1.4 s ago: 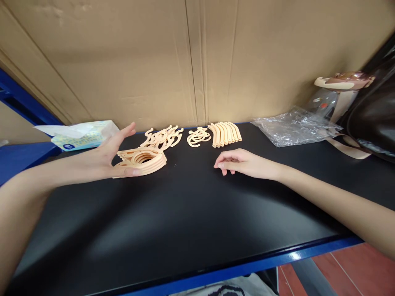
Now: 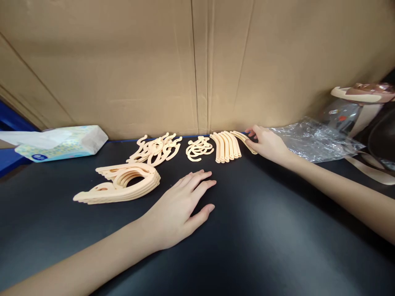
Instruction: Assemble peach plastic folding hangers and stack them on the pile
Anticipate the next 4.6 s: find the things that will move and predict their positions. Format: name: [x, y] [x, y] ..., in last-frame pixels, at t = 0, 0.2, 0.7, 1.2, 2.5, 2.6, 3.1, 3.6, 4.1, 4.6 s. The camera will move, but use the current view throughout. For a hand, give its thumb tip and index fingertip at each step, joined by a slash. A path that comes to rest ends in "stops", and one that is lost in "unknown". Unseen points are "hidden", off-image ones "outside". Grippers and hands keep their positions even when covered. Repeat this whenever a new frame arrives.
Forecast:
long curved peach hanger arm: [245, 141] [243, 139] [242, 129] [212, 188] [211, 187] [212, 187] [212, 186] [219, 191] [222, 232] [225, 235]
long curved peach hanger arm: [247, 139] [245, 137] [243, 125] [211, 182] [210, 181] [210, 181] [211, 181] [217, 185] [219, 222] [222, 225]
left hand: [211, 205]/[216, 185] [211, 205]/[216, 185] [210, 207]/[216, 188] [199, 187]/[205, 174] [205, 192]/[202, 190] [203, 189]/[202, 190] [201, 187]/[202, 188] [200, 191]/[202, 192] [195, 232]/[207, 234] [192, 237]/[212, 234]
right hand: [246, 140]/[246, 135] [245, 141]/[247, 136] [250, 135]/[250, 129] [221, 188]/[224, 191] [215, 186]/[217, 189] [215, 186]/[218, 190] [215, 187]/[217, 189] [222, 149]/[222, 153] [203, 146]/[206, 148] [207, 132]/[208, 136]

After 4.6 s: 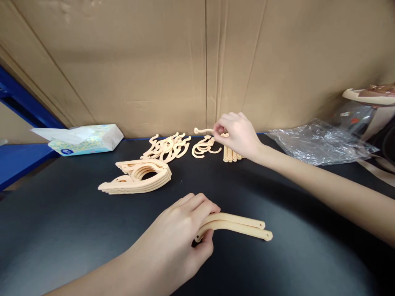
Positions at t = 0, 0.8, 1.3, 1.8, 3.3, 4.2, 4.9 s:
long curved peach hanger arm: [233, 227] [232, 224] [228, 218] stops
long curved peach hanger arm: [230, 218] [229, 214] [225, 210] stops
peach hanger hook: [210, 131] [200, 175] [196, 178] stops
left hand: [203, 226]/[222, 224] [204, 219]/[216, 220] [201, 219]/[215, 219] [202, 220]/[218, 210] [139, 159]/[139, 163] [143, 152]/[137, 161] [140, 156]/[136, 162]
right hand: [216, 131]/[216, 135] [201, 169]/[197, 171] [199, 172]/[194, 173] stops

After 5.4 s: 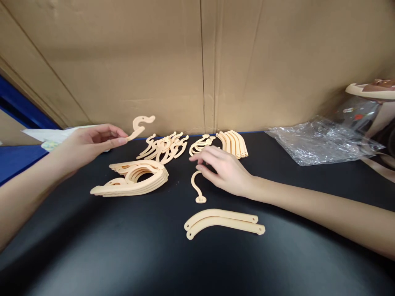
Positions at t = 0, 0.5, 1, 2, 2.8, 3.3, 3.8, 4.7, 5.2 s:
short notched peach hanger extension: [138, 127] [182, 174] [225, 184] [229, 186] stops
left hand: [131, 140]/[127, 140] [166, 184]/[167, 166] [126, 194]/[141, 150] unknown
right hand: [200, 165]/[191, 162] [202, 164]/[206, 168] [236, 176]/[232, 176] [238, 179]/[239, 181] [245, 173]/[236, 177] [243, 173]/[235, 177] [241, 175]/[236, 177] [240, 176]/[236, 177] [244, 174]/[236, 169]

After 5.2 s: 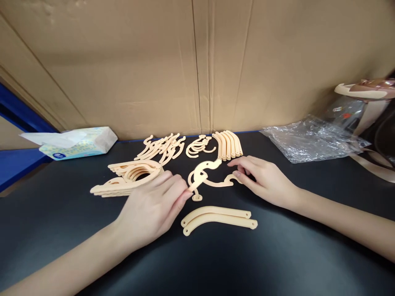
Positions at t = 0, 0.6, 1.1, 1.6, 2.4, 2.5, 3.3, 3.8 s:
short notched peach hanger extension: [199, 177] [209, 199] [213, 192] [212, 204] [218, 194] [219, 180] [223, 183] [222, 178]
left hand: [185, 191]/[181, 200] [196, 207]/[190, 218] [193, 199]/[195, 201] [194, 201]/[198, 203] [198, 201]/[201, 188] [197, 199]/[201, 186] [201, 212]/[208, 186] [203, 213]/[209, 184]
right hand: [237, 172]/[230, 168] [234, 195]/[230, 186] [235, 187]/[236, 186] [232, 202]/[224, 189] [235, 187]/[227, 178] [235, 183]/[228, 175] [235, 180]/[232, 180] [234, 175]/[233, 176]

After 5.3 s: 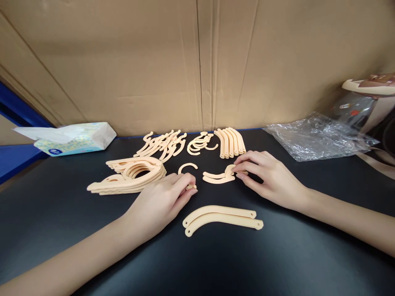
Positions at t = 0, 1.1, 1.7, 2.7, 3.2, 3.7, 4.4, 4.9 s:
long curved peach hanger arm: [223, 219] [223, 219] [226, 222] [226, 220] [214, 224] [202, 225] [195, 219] [172, 215]
peach hanger hook: [181, 173] [240, 187] [238, 174] [235, 176] [236, 178] [235, 179] stops
left hand: [193, 188]/[192, 191] [207, 218]/[205, 214] [207, 230]/[197, 229] [202, 191]/[193, 191] [203, 191]/[199, 189] [202, 181]/[204, 190] [197, 173]/[198, 186] [198, 175]/[204, 179]
right hand: [241, 173]/[234, 174] [245, 174]/[239, 183] [238, 173]/[237, 176] [237, 171]/[235, 178] [236, 173]/[230, 177] [235, 175]/[231, 180] stops

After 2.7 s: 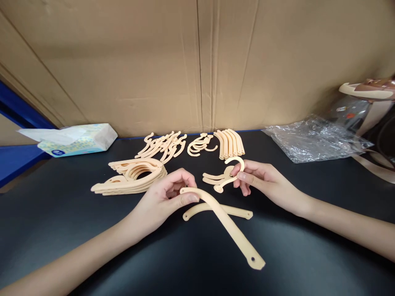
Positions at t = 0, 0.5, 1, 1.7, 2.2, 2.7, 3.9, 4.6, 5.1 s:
long curved peach hanger arm: [225, 220] [214, 224] [202, 225] [196, 219] [173, 215] [171, 213] [181, 224] [187, 209] [194, 203]
peach hanger hook: [234, 178] [235, 179] [234, 181] [234, 182] [234, 182] [234, 183] [235, 183] [236, 184] [237, 185]
left hand: [202, 193]/[194, 192] [203, 193]/[200, 190] [202, 182]/[204, 191] [197, 175]/[198, 187] [198, 177]/[204, 180] [205, 191]/[209, 184] [204, 216]/[191, 222] [205, 209]/[203, 206] [206, 213]/[215, 209]
right hand: [236, 173]/[234, 180] [235, 175]/[229, 179] [234, 177]/[230, 181] [234, 179]/[229, 183] [233, 179]/[229, 182] [233, 179]/[228, 181] [234, 179]/[227, 173] [233, 180]/[225, 175] [233, 182]/[222, 174]

